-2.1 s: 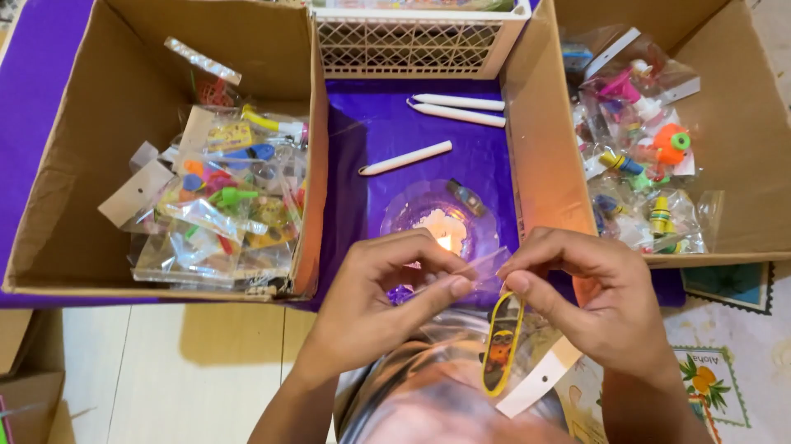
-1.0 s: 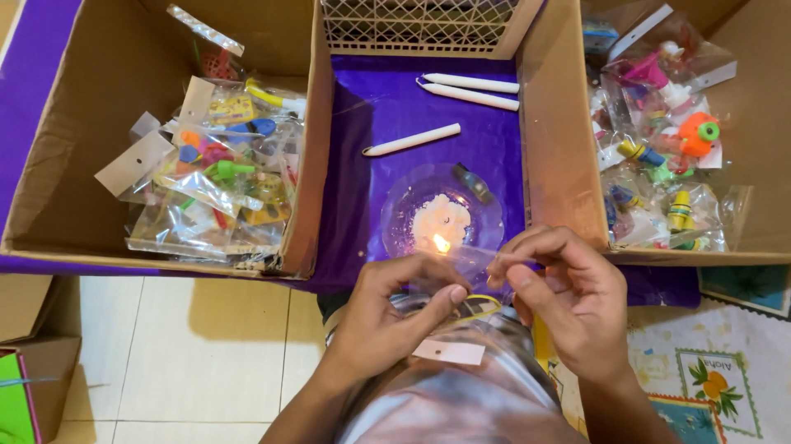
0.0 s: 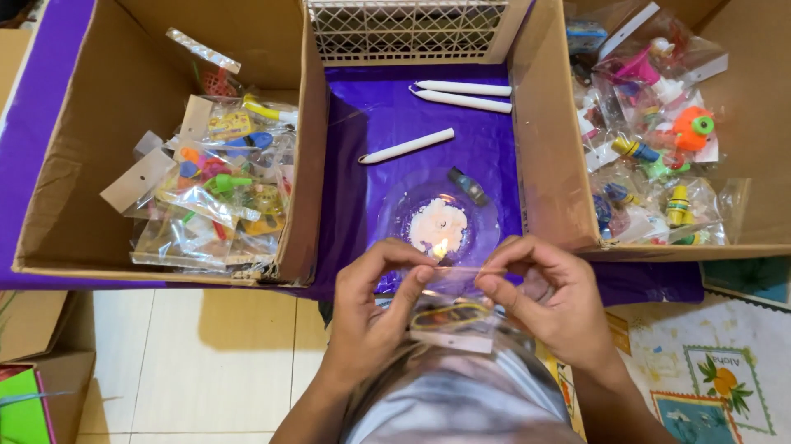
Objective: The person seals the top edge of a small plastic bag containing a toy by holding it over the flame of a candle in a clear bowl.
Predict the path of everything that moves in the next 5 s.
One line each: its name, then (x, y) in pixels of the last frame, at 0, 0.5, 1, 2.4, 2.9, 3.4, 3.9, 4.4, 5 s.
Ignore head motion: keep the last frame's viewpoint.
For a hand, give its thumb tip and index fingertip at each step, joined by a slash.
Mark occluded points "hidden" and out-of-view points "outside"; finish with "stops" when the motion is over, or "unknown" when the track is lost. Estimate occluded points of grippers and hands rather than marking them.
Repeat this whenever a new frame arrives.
clear plastic bag with yellow toy skateboard: (452, 313) (449, 312) (441, 308) (451, 295) (450, 291) (452, 286) (457, 285) (458, 286) (450, 286)
left hand: (425, 267)/(431, 266) (442, 296)/(441, 296) (400, 292)/(400, 300) (446, 280)/(449, 284) (416, 281)/(434, 283) (431, 274)/(421, 258) (436, 284)/(435, 274) (436, 280)/(437, 276) (433, 275)/(430, 248)
right hand: (480, 281)/(490, 276) (458, 300)/(467, 306) (487, 279)/(477, 295) (453, 284)/(460, 286) (471, 283)/(467, 276) (491, 273)/(488, 266) (488, 280)/(483, 270) (486, 279)/(484, 271) (472, 285)/(471, 265)

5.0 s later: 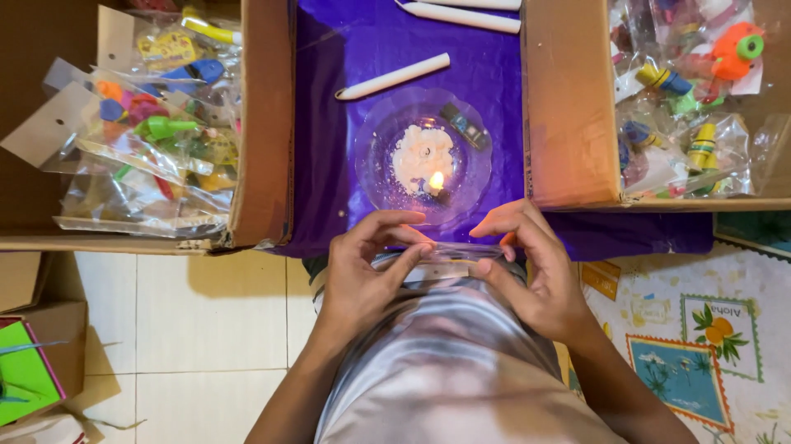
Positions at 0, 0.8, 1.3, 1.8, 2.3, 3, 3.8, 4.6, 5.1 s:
clear plastic bag with yellow toy skateboard: (447, 260) (433, 270) (438, 271) (435, 267) (437, 263) (443, 260) (447, 255) (442, 261) (434, 267)
left hand: (428, 247)/(424, 216) (435, 257)/(435, 253) (435, 257)/(433, 257) (423, 252)/(422, 252) (420, 244)/(409, 218) (429, 259)/(423, 241) (426, 242)/(424, 236) (424, 253)/(422, 244) (442, 270)/(435, 240)
right hand: (473, 259)/(472, 235) (444, 262)/(447, 251) (445, 256)/(449, 253) (464, 253)/(468, 249) (474, 248)/(471, 250) (476, 249)/(473, 236) (468, 245)/(469, 236) (452, 266)/(456, 222) (435, 258)/(436, 254)

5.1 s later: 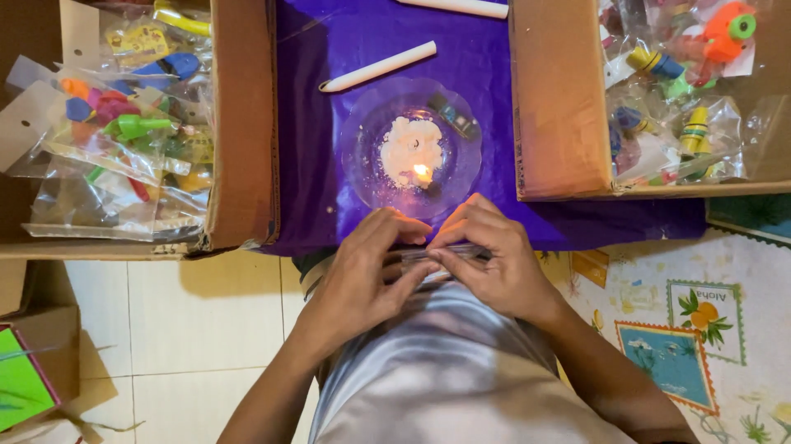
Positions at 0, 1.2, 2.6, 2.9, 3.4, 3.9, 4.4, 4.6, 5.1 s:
clear plastic bag with yellow toy skateboard: (426, 260) (439, 261) (423, 247) (423, 255) (449, 253) (456, 248) (454, 243) (453, 241) (447, 244)
left hand: (435, 264)/(427, 233) (429, 261)/(419, 275) (399, 218)/(403, 223) (400, 229)/(403, 236) (422, 222)/(424, 229) (425, 210)/(428, 213) (426, 206)/(425, 204) (421, 204)/(422, 204) (412, 206)/(414, 205)
right hand: (427, 252)/(428, 247) (451, 245)/(455, 242) (448, 218)/(454, 219) (450, 233)/(456, 233) (480, 221)/(479, 225) (487, 207)/(486, 211) (487, 204)/(487, 207) (486, 201)/(484, 204) (478, 200)/(477, 203)

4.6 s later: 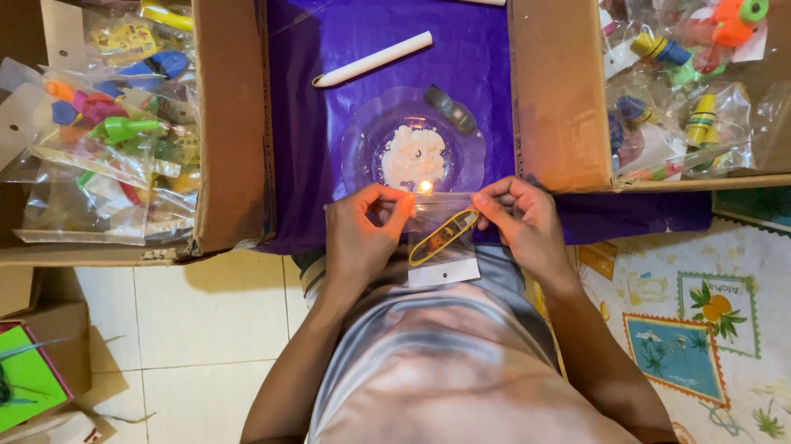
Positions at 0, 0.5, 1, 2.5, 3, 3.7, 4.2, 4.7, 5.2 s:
clear plastic bag with yellow toy skateboard: (442, 238) (436, 240) (423, 243) (413, 256) (420, 258) (417, 261) (417, 245) (409, 243) (410, 245)
left hand: (408, 201)/(410, 201) (399, 202)/(401, 202) (384, 205)/(387, 202) (381, 224)/(385, 227) (395, 228)/(399, 226) (399, 230)/(401, 230) (387, 214)/(392, 203) (380, 209)/(382, 211) (376, 206)/(380, 213)
right hand: (476, 196)/(475, 199) (468, 195)/(468, 198) (458, 198)/(457, 202) (447, 223)/(454, 203) (443, 221)/(443, 221) (441, 222)/(445, 230) (460, 212)/(459, 221) (450, 209)/(447, 220) (454, 209)/(448, 221)

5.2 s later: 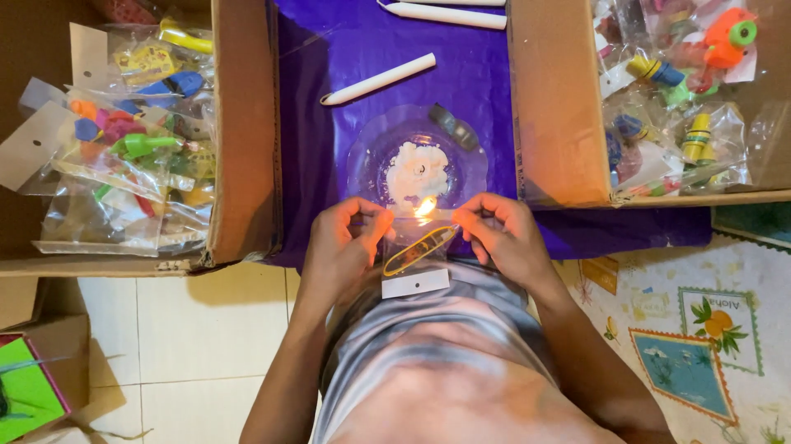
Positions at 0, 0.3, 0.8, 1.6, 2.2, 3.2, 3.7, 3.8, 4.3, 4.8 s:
clear plastic bag with yellow toy skateboard: (419, 250) (418, 252) (416, 254) (434, 249) (454, 248) (444, 246) (424, 247) (421, 249) (423, 262) (423, 263)
left hand: (387, 212)/(390, 219) (387, 217)/(390, 224) (384, 225)/(387, 230) (402, 224)/(403, 228) (431, 218)/(428, 220) (411, 209)/(411, 211) (388, 212)/(389, 213) (380, 216)/(383, 217) (391, 222)/(393, 224) (405, 225)/(402, 227)
right hand: (462, 216)/(456, 228) (461, 219)/(459, 234) (458, 224)/(457, 232) (475, 214)/(470, 220) (499, 216)/(492, 223) (482, 206)/(476, 215) (459, 205)/(454, 215) (454, 207)/(449, 218) (450, 214)/(447, 225) (445, 218)/(444, 227)

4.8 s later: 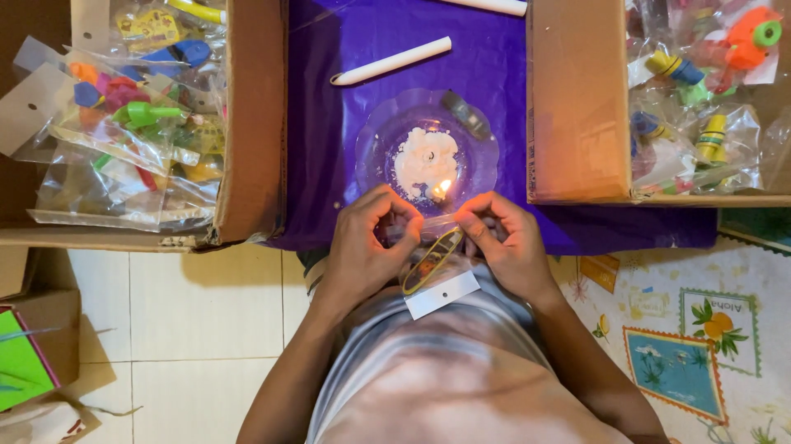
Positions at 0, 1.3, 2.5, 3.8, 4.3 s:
clear plastic bag with yellow toy skateboard: (436, 260) (466, 235) (456, 270) (479, 247) (476, 243)
left hand: (421, 221)/(418, 223) (424, 208)/(427, 208) (435, 235)/(434, 233) (433, 236)/(435, 242) (429, 232)/(431, 233)
right hand: (461, 215)/(458, 224) (480, 192)/(478, 202) (455, 226)/(460, 227) (467, 201)/(469, 207) (470, 189)/(467, 193)

